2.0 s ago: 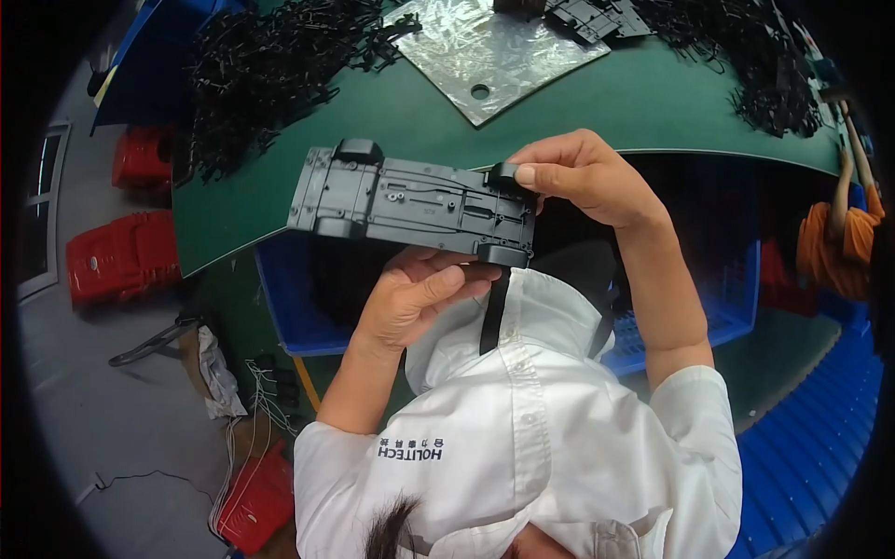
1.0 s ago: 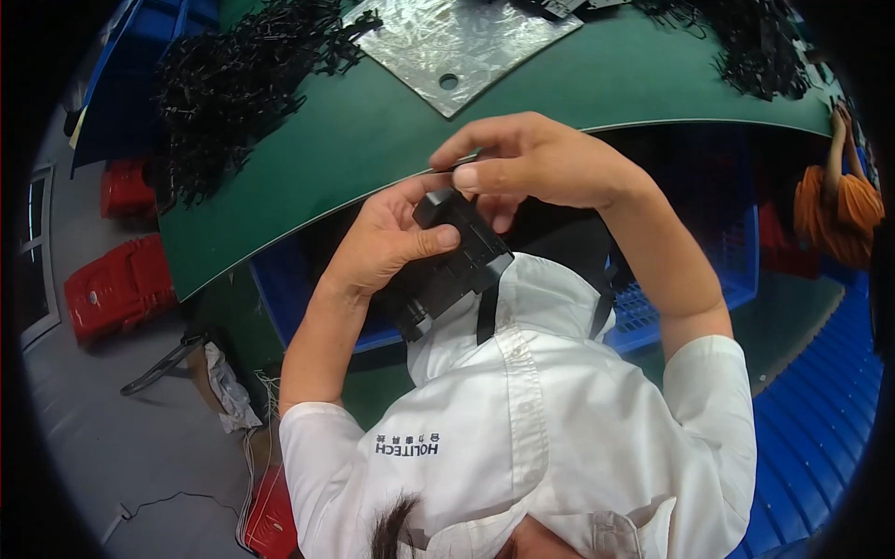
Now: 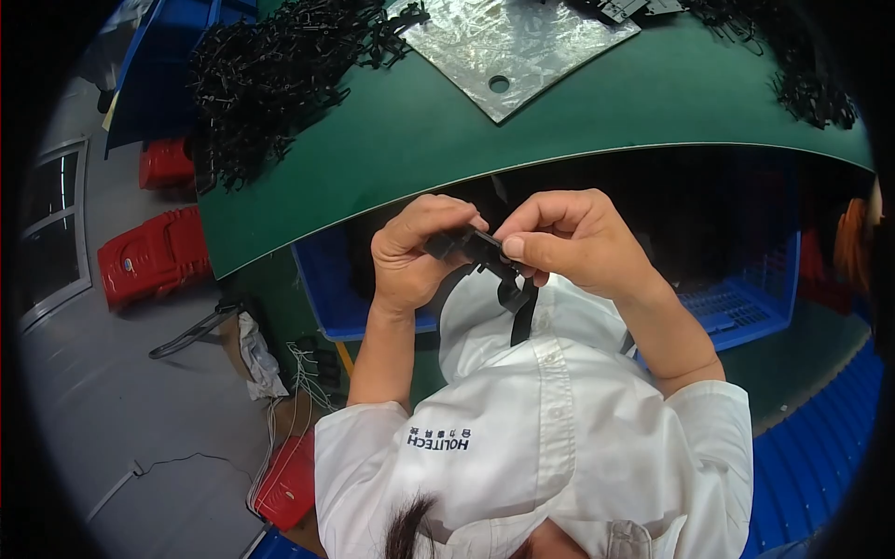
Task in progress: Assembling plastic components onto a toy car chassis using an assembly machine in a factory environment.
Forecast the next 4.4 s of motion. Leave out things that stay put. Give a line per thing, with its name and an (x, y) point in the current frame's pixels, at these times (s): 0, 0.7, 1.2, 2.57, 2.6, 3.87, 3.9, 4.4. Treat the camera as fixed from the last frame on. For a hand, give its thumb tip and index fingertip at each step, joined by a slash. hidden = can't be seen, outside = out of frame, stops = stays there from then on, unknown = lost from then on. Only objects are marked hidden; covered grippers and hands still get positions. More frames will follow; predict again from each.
black plastic toy car chassis: (482, 259) (461, 268) (467, 256) (486, 288) (485, 288) (491, 288) stops
small black plastic component: (488, 239) (470, 250) (471, 247) hidden hidden hidden hidden hidden
left hand: (482, 259)/(473, 218) (466, 265)/(448, 234) (465, 254)/(446, 232) (451, 216)/(472, 205) (451, 217)/(472, 206) (452, 211)/(479, 212) (452, 212)/(479, 213) (458, 205)/(484, 202)
right hand: (511, 241)/(509, 249) (492, 268)/(491, 260) (494, 267)/(490, 250) (534, 216)/(511, 203) (534, 216)/(510, 205) (537, 209)/(518, 217) (536, 210)/(518, 217) (543, 201)/(519, 214)

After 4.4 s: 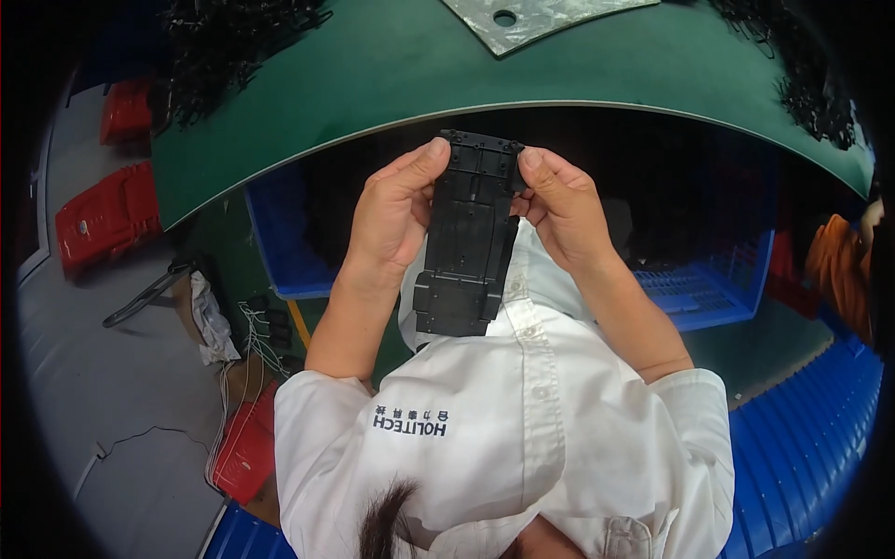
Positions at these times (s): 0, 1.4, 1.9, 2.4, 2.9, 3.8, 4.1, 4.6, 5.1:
black plastic toy car chassis: (468, 233) (583, 92) (576, 70) (582, 66) (581, 66) (586, 60) stops
left hand: (439, 142)/(466, 144) outside outside outside outside outside stops
right hand: (535, 148)/(504, 160) outside/(607, 9) outside outside outside outside outside outside outside

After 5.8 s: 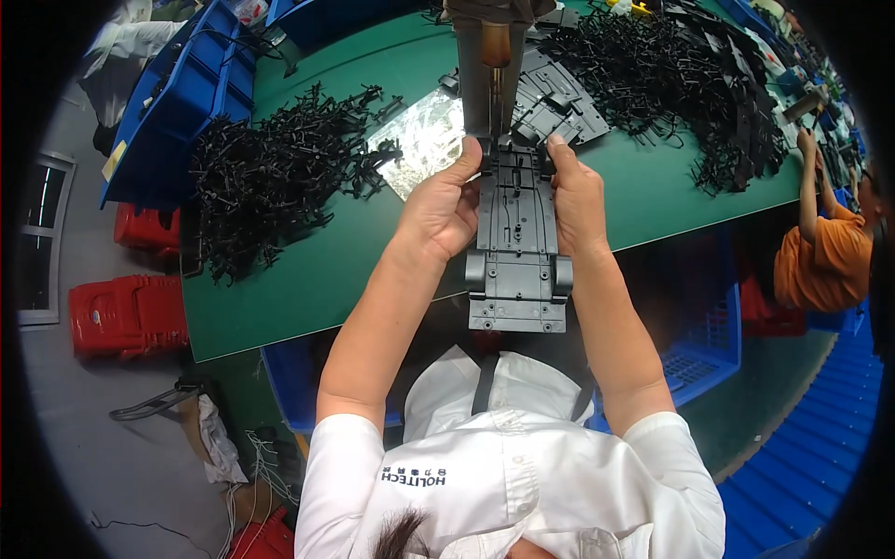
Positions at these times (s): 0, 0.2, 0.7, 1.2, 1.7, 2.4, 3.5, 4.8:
black plastic toy car chassis: (517, 231) (517, 230) (508, 238) (494, 263) (494, 259) (486, 252) (490, 248) (487, 237)
left hand: (477, 140)/(485, 149) (477, 139)/(487, 149) (470, 149)/(484, 155) (451, 183)/(474, 187) (449, 174)/(471, 182) (429, 163)/(456, 174) (427, 157)/(457, 170) (430, 147)/(453, 158)
right hand: (555, 137)/(543, 159) (555, 137)/(544, 159) (545, 147)/(530, 161) (539, 172)/(517, 194) (537, 165)/(515, 187) (520, 147)/(495, 173) (523, 140)/(498, 169) (523, 138)/(500, 160)

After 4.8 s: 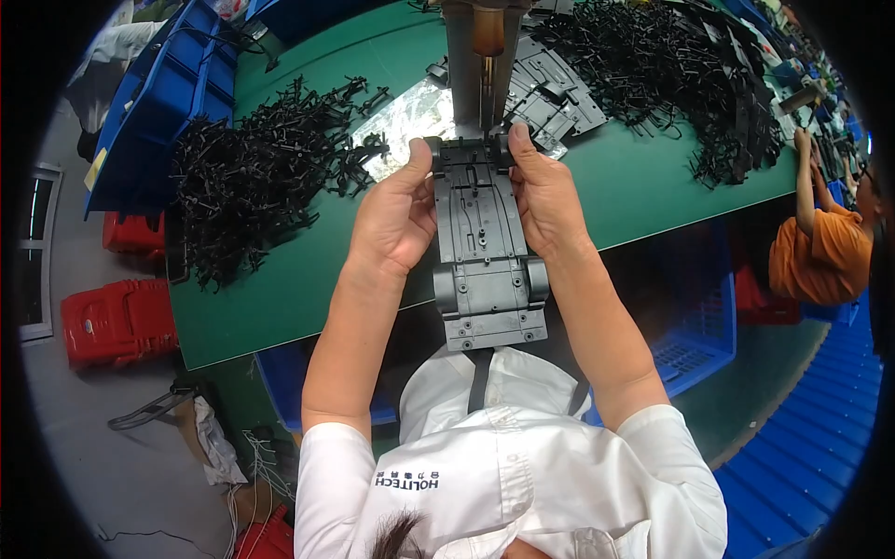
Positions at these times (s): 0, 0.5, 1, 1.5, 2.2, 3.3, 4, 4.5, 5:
black plastic toy car chassis: (481, 235) (480, 234) (478, 233) (477, 231) (480, 268) (493, 250) (509, 213) stops
left hand: (419, 141)/(444, 152) (420, 141)/(442, 150) (420, 140)/(441, 149) (422, 138)/(441, 146) (420, 184)/(445, 187) (444, 155)/(461, 163) (456, 127)/(470, 136) (462, 121)/(474, 131) (462, 118)/(475, 131)
right hand: (517, 130)/(493, 153) (516, 127)/(499, 158) (517, 125)/(496, 156) (515, 124)/(494, 152) (516, 160)/(488, 184) (535, 164)/(514, 175) (544, 131)/(529, 143) (548, 129)/(534, 140) (551, 126)/(536, 137)

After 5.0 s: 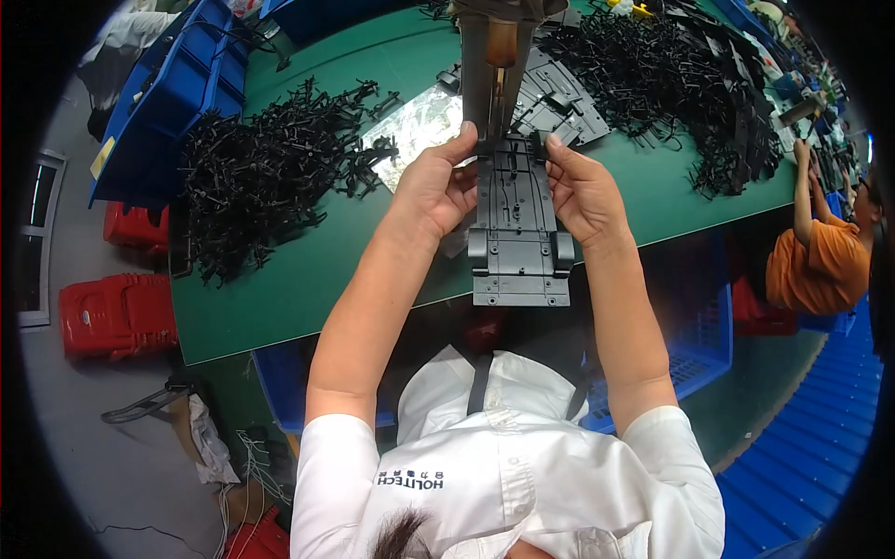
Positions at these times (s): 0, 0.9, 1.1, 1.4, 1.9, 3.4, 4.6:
black plastic toy car chassis: (516, 212) (519, 212) (521, 211) (527, 206) (531, 203) (539, 205) (487, 270)
left hand: (470, 125)/(482, 138) (474, 123)/(483, 137) (474, 123)/(483, 137) (475, 124)/(484, 136) (475, 123)/(484, 136) (481, 121)/(490, 134) (431, 182)/(447, 191)
right hand: (556, 135)/(541, 146) (557, 135)/(543, 146) (557, 136)/(543, 146) (556, 135)/(544, 146) (553, 135)/(546, 146) (553, 137)/(549, 146) (520, 185)/(501, 192)

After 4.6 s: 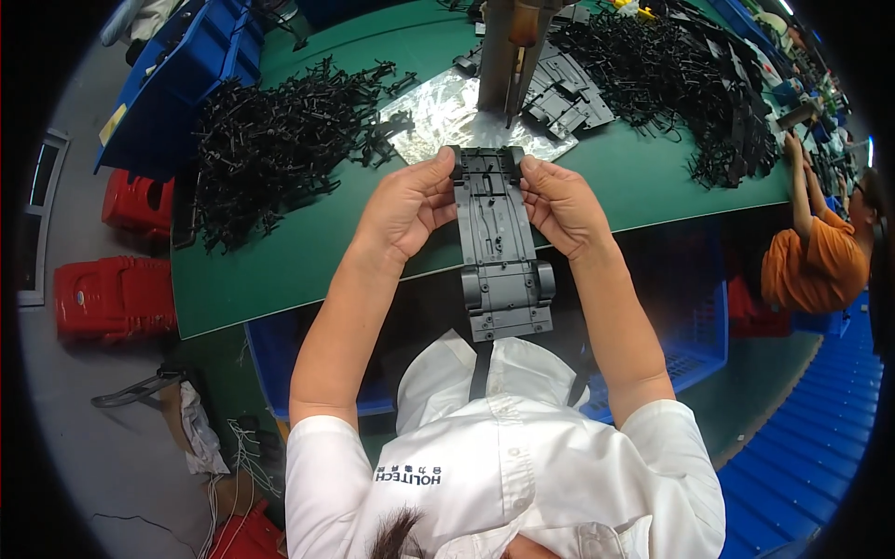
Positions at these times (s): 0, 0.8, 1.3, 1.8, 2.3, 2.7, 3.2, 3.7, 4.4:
black plastic toy car chassis: (496, 240) (491, 209) (497, 197) (496, 190) (495, 186) (496, 184) (498, 183) stops
left hand: (447, 152)/(460, 164) (452, 119)/(463, 130) (453, 111)/(462, 122) (450, 101)/(456, 114) stops
right hand: (529, 160)/(511, 167) (526, 140)/(508, 141) (521, 138)/(506, 133) (521, 132)/(506, 129) (521, 130)/(508, 128) (520, 126)/(510, 125) (522, 130)/(508, 128) (522, 129)/(510, 128) (521, 121)/(511, 122)

